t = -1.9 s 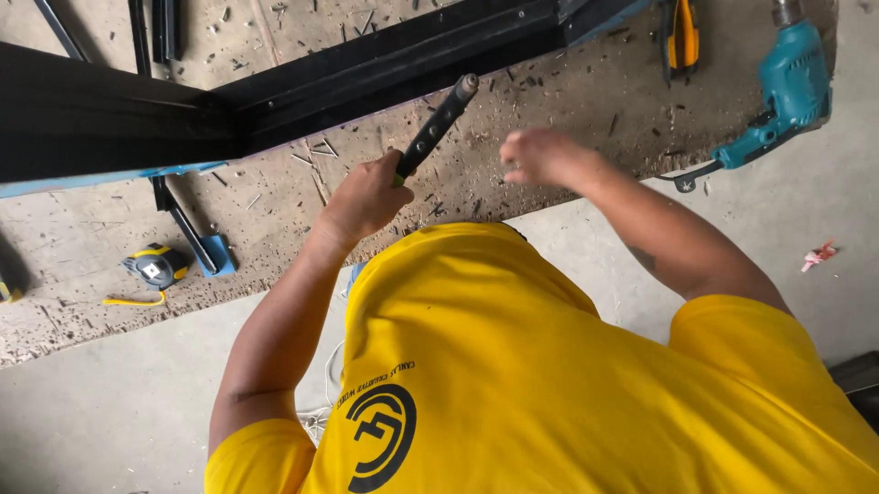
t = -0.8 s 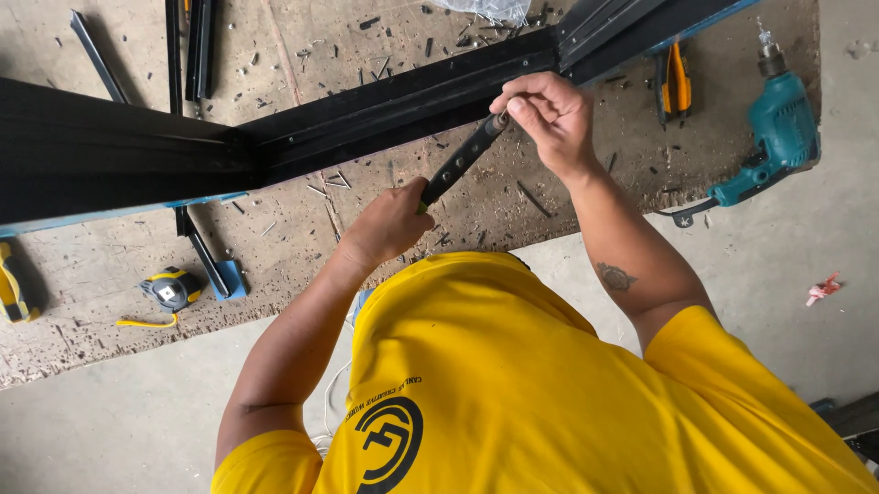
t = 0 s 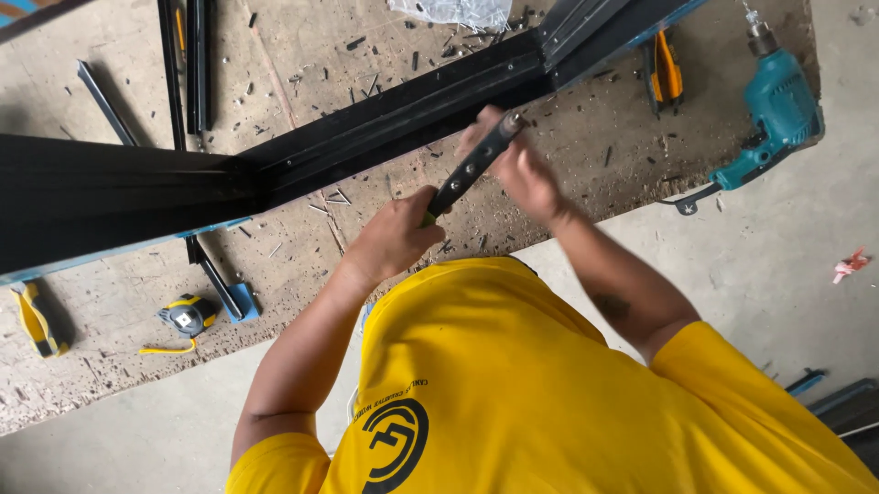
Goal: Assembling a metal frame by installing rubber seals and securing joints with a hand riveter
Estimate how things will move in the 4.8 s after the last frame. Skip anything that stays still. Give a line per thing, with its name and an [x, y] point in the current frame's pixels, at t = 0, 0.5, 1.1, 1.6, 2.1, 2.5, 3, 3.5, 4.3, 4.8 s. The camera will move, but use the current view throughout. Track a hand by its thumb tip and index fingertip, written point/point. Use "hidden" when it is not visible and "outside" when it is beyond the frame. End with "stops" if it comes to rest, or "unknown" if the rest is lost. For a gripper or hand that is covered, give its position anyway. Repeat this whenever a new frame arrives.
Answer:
hand riveter with green grips: [464, 176] [554, 154] [573, 160] [553, 129] [553, 111] stops
left hand: [441, 236]/[437, 227] [524, 205]/[535, 192] [468, 110]/[464, 63] stops
right hand: [525, 150]/[497, 104] [583, 156]/[534, 124] [569, 139]/[560, 142] [541, 105]/[538, 108] [535, 86]/[537, 90] [528, 88]/[532, 95] [513, 94]/[530, 109] [542, 116]/[553, 98] [534, 103]/[537, 108] [546, 126]/[555, 114]

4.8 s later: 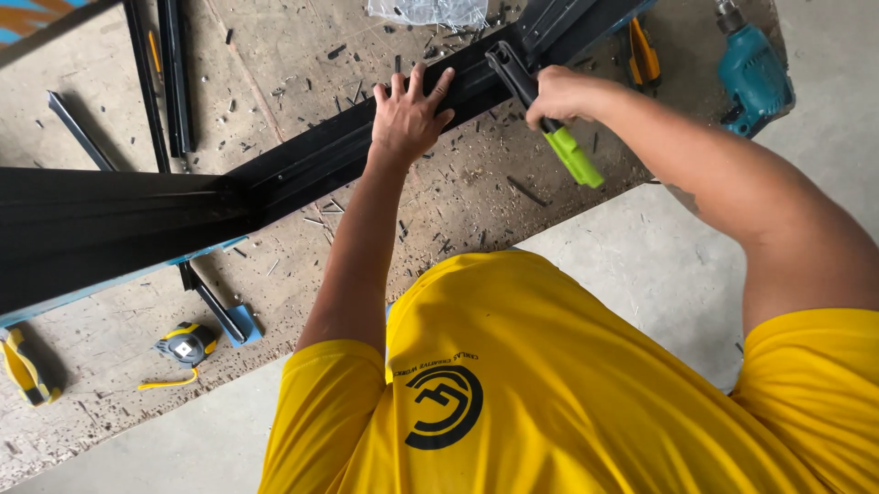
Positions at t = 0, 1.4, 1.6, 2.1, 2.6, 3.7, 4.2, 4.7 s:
hand riveter with green grips: [538, 107] [544, 109] [555, 99] [540, 109] [539, 103] [540, 105] [546, 90] [424, 186]
left hand: [454, 111]/[450, 67] [454, 110]/[449, 65] [455, 111]/[449, 67] [454, 109]/[449, 65] [456, 112]/[450, 68] [453, 109]/[445, 65] [455, 111]/[449, 68] [430, 222]/[424, 198]
right hand: [537, 125]/[544, 113] [545, 126]/[554, 118] [560, 116]/[559, 110] [512, 97]/[521, 112] [529, 112]/[536, 113] [503, 88]/[523, 110] [511, 86]/[530, 101] [414, 200]/[410, 193]

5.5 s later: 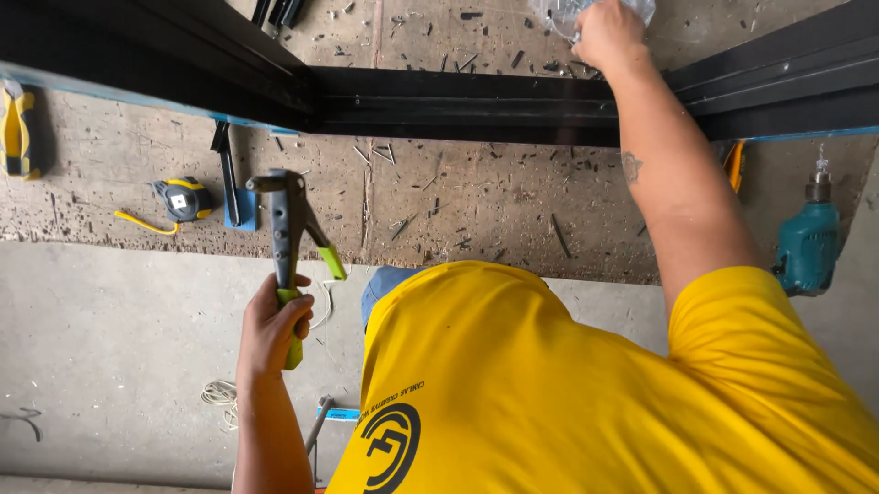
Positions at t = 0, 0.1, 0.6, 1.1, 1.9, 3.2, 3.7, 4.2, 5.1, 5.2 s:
hand riveter with green grips: [290, 254] [300, 242] [399, 184] [436, 170] [450, 198] stops
clear plastic bag of rivets: [584, 14] [584, 20] [588, 19] [554, 13] outside outside outside stops
left hand: [308, 299]/[307, 287] [315, 290]/[317, 274] [395, 233]/[397, 222] [432, 217]/[435, 205] [447, 244]/[450, 232] stops
right hand: [581, 51]/[578, 38] [592, 51]/[581, 48] [603, 49]/[604, 48] [568, 25]/[567, 33] [548, 61]/[546, 65] [611, 19]/[602, 3] [584, 26]/[590, 6] [591, 21]/[590, 24] [560, 40]/[557, 39] [536, 43]/[546, 46]

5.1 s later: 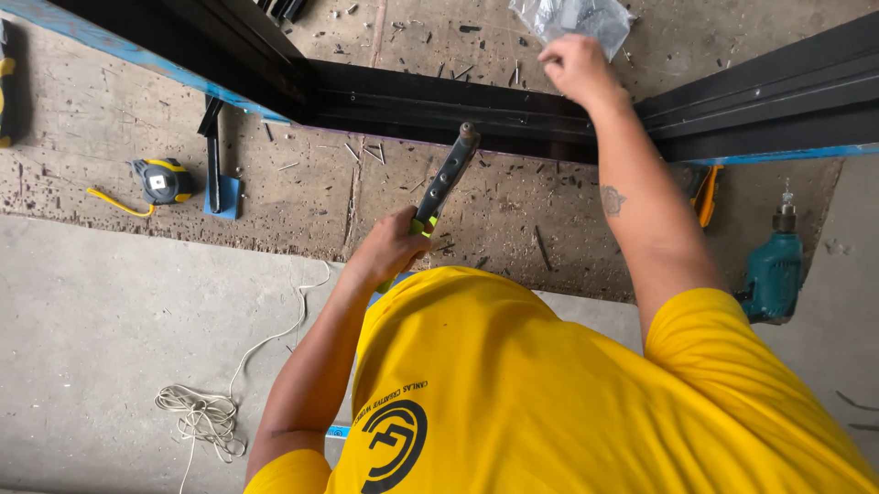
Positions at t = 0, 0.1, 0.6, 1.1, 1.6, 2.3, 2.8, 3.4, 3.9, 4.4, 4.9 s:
hand riveter with green grips: [433, 199] [435, 199] [432, 191] [432, 186] [428, 188] [460, 140] [440, 107] [411, 116] [409, 106] [413, 101] [413, 97]
small silver rivet: [518, 73] [518, 73] [504, 51] [468, 101] [464, 105] hidden hidden hidden hidden hidden hidden
left hand: [428, 243]/[427, 236] [431, 244]/[429, 236] [423, 236]/[427, 226] [423, 230]/[428, 222] [419, 235]/[423, 226] [444, 186]/[454, 182] [372, 132]/[323, 119] [376, 128]/[329, 114] [379, 127]/[332, 111] stops
right hand: [548, 66]/[545, 64] [526, 66]/[534, 70] [514, 56]/[516, 61] [470, 87]/[474, 88] [470, 106]/[474, 108] [486, 119]/[425, 114] [419, 97]/[428, 101] [379, 109]/[400, 111] [381, 112]/[395, 95] [370, 115]/[407, 96] [384, 115]/[412, 87]

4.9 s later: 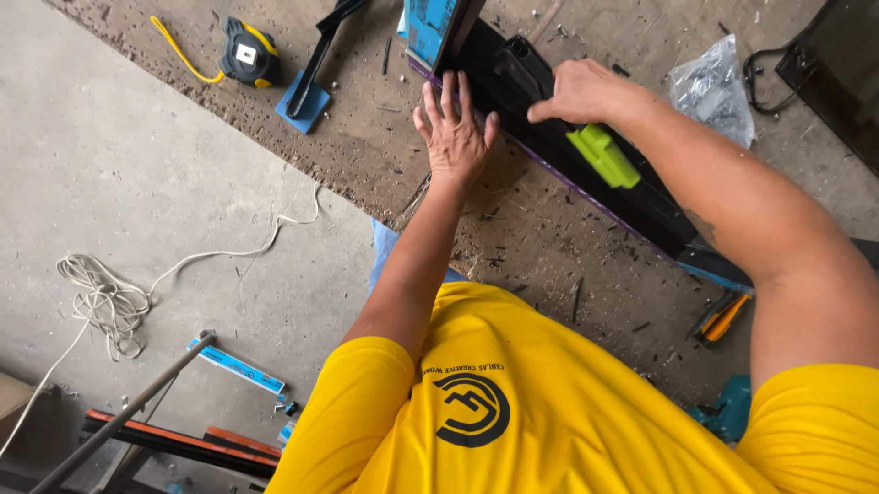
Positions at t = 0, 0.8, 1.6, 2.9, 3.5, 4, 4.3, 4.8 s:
hand riveter with green grips: [563, 110] [567, 107] [577, 106] [565, 100] [581, 93] [562, 103] [565, 104] [574, 99]
right hand: [526, 112]/[567, 99] [574, 115]/[564, 111] [526, 99]/[551, 109] [514, 102]/[554, 83] [591, 103]/[572, 102] [527, 122]/[557, 108] [521, 108]/[555, 107] [578, 94]/[578, 95]

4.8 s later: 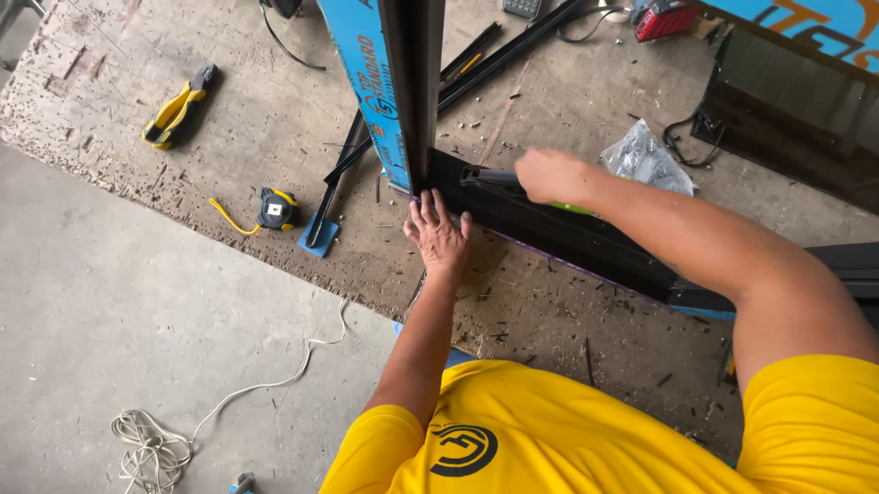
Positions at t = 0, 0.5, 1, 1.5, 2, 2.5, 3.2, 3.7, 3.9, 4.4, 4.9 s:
hand riveter with green grips: [530, 187] [523, 192] [520, 191] [556, 177] [478, 273] [449, 292] [495, 271] [542, 264] [574, 270] [647, 294] [631, 291]
small silver rivet: hidden hidden hidden hidden hidden hidden hidden hidden [711, 246] [778, 301] [748, 281]
left hand: [467, 216]/[435, 190] [466, 215]/[435, 189] [465, 214]/[433, 188] [456, 220]/[426, 195] [470, 297]/[470, 292] [418, 319]/[420, 309] [458, 291]/[461, 286] [506, 285]/[510, 281] [530, 291]/[534, 286] [593, 306]/[587, 301] [580, 302]/[574, 298]
right hand: [531, 182]/[533, 183] [520, 200]/[513, 184] [491, 206]/[518, 202] [529, 178]/[530, 179] [589, 230]/[583, 226] [641, 209]/[630, 210] [646, 205]/[649, 207] [669, 236]/[664, 223] [703, 258]/[701, 249] [795, 294]/[803, 292] [751, 277]/[757, 275]

